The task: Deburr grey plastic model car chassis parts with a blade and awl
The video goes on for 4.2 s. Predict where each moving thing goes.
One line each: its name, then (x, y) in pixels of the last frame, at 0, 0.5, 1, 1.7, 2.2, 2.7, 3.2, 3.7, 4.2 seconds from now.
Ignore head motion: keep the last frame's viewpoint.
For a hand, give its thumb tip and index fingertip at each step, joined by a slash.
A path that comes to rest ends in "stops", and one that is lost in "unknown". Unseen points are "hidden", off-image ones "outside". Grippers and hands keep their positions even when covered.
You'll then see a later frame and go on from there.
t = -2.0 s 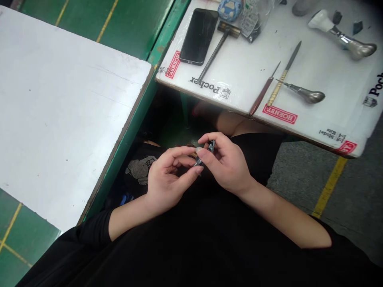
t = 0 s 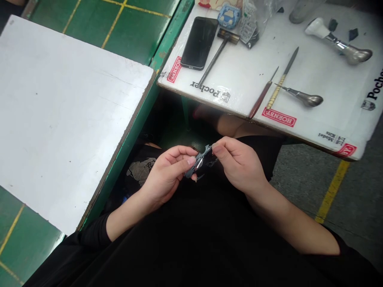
grey plastic model car chassis: (199, 161) (201, 160) (202, 163) (212, 199) (253, 227) (251, 211) (231, 231) (233, 203) (268, 157)
left hand: (200, 158)/(196, 155) (207, 176)/(197, 153) (204, 177)/(200, 157) (215, 210)/(211, 188) (251, 253)/(239, 202) (252, 229)/(250, 196) (225, 259)/(232, 215) (234, 240)/(239, 182) (278, 185)/(264, 147)
right hand: (209, 144)/(208, 157) (201, 147)/(200, 150) (200, 155)/(203, 152) (215, 191)/(216, 176) (261, 238)/(259, 197) (286, 213)/(265, 207) (265, 235)/(250, 220) (253, 181)/(221, 162) (281, 168)/(250, 134)

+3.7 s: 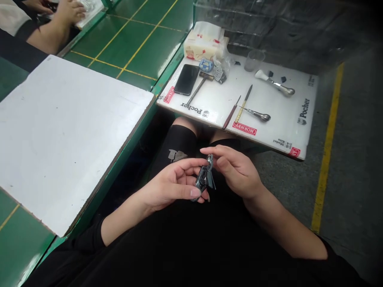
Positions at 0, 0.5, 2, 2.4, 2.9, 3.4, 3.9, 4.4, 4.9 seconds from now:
grey plastic model car chassis: (205, 176) (231, 150) (176, 137) (177, 136) (184, 142) (186, 142) (187, 142) (189, 148) (187, 147)
awl with rounded metal handle: (259, 115) (259, 115) (252, 111) (264, 107) (227, 128) (220, 134) (215, 132) (202, 130) (202, 130)
left hand: (203, 196)/(210, 163) (234, 165)/(230, 144) (186, 140)/(183, 143) (185, 136)/(183, 134) (193, 146)/(187, 142) (196, 147)/(188, 143) (199, 147)/(193, 140) (202, 150)/(197, 147) (199, 149)/(194, 143)
right hand: (214, 158)/(199, 152) (235, 154)/(221, 136) (246, 114)/(246, 114) (254, 114)/(259, 111) (208, 133)/(214, 124) (203, 137)/(208, 133) (201, 134)/(205, 134) (193, 136)/(198, 136) (192, 136)/(196, 136)

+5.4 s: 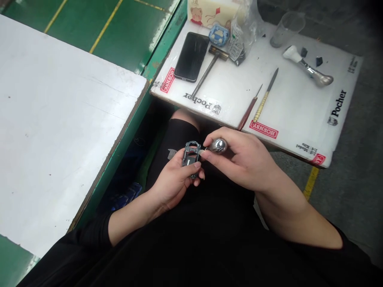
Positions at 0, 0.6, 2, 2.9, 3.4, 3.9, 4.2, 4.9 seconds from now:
grey plastic model car chassis: (191, 157) (192, 168) (213, 232) (212, 234) (202, 164) (199, 151) (198, 149) (201, 159)
awl with rounded metal handle: (217, 146) (278, 115) (276, 113) stops
left hand: (206, 162)/(199, 152) (184, 157)/(205, 159) (212, 246)/(207, 236) (193, 235)/(201, 232) (195, 182)/(197, 178) (199, 167)/(199, 149) (194, 164)/(192, 140) (199, 156)/(199, 167)
right hand: (202, 152)/(206, 151) (260, 123)/(271, 115) (219, 229)/(216, 214) (166, 275)/(178, 218) (181, 191)/(184, 135) (208, 134)/(203, 133) (210, 132)/(205, 131) (211, 140)/(205, 138)

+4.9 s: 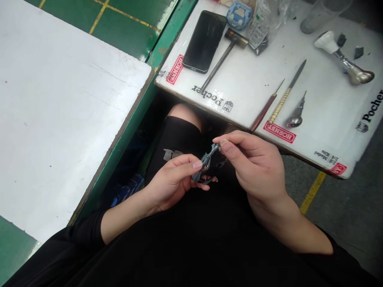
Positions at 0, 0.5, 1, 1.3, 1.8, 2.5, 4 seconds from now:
grey plastic model car chassis: (207, 163) (215, 163) (240, 177) (264, 174) (298, 152) (297, 146) hidden
left hand: (206, 161)/(204, 171) (216, 175)/(211, 165) (245, 190)/(237, 166) (265, 190)/(260, 167) (298, 157)/(292, 144) (301, 131)/(281, 130) unknown
right hand: (221, 142)/(213, 140) (231, 148)/(225, 144) (265, 172)/(262, 170) (289, 169)/(285, 168) (315, 147)/(313, 148) (309, 139)/(306, 137) unknown

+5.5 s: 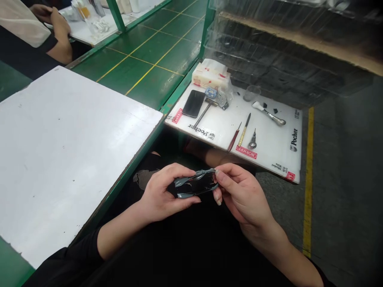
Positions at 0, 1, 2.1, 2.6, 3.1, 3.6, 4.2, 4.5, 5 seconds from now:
grey plastic model car chassis: (195, 183) (195, 173) (193, 173) (193, 174) (193, 174) (195, 175) stops
left hand: (202, 203)/(195, 176) (196, 178)/(196, 166) (194, 173)/(194, 168) (194, 177)/(196, 168) (194, 176)/(196, 169) (193, 171)/(192, 166) (192, 170)/(190, 167) (196, 176)/(194, 170) (195, 179)/(192, 175)
right hand: (214, 172)/(213, 175) (210, 172)/(209, 172) (206, 174)/(206, 173) (206, 173)/(206, 173) (207, 173)/(207, 173) (206, 173)/(206, 173) (207, 171)/(206, 170) (199, 171)/(196, 168) (198, 174)/(196, 173)

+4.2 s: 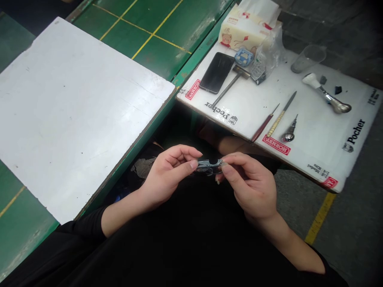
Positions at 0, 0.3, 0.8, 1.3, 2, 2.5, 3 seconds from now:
left hand: (202, 161)/(200, 156) (206, 169)/(205, 161) (205, 172)/(201, 166) (208, 181)/(204, 169) (210, 184)/(205, 174) (210, 180)/(206, 161) (206, 170)/(202, 158)
right hand: (221, 165)/(220, 163) (210, 163)/(207, 158) (209, 166)/(207, 163) (214, 161)/(211, 164) (212, 162)/(209, 167) (223, 156)/(216, 162) (223, 154)/(221, 158)

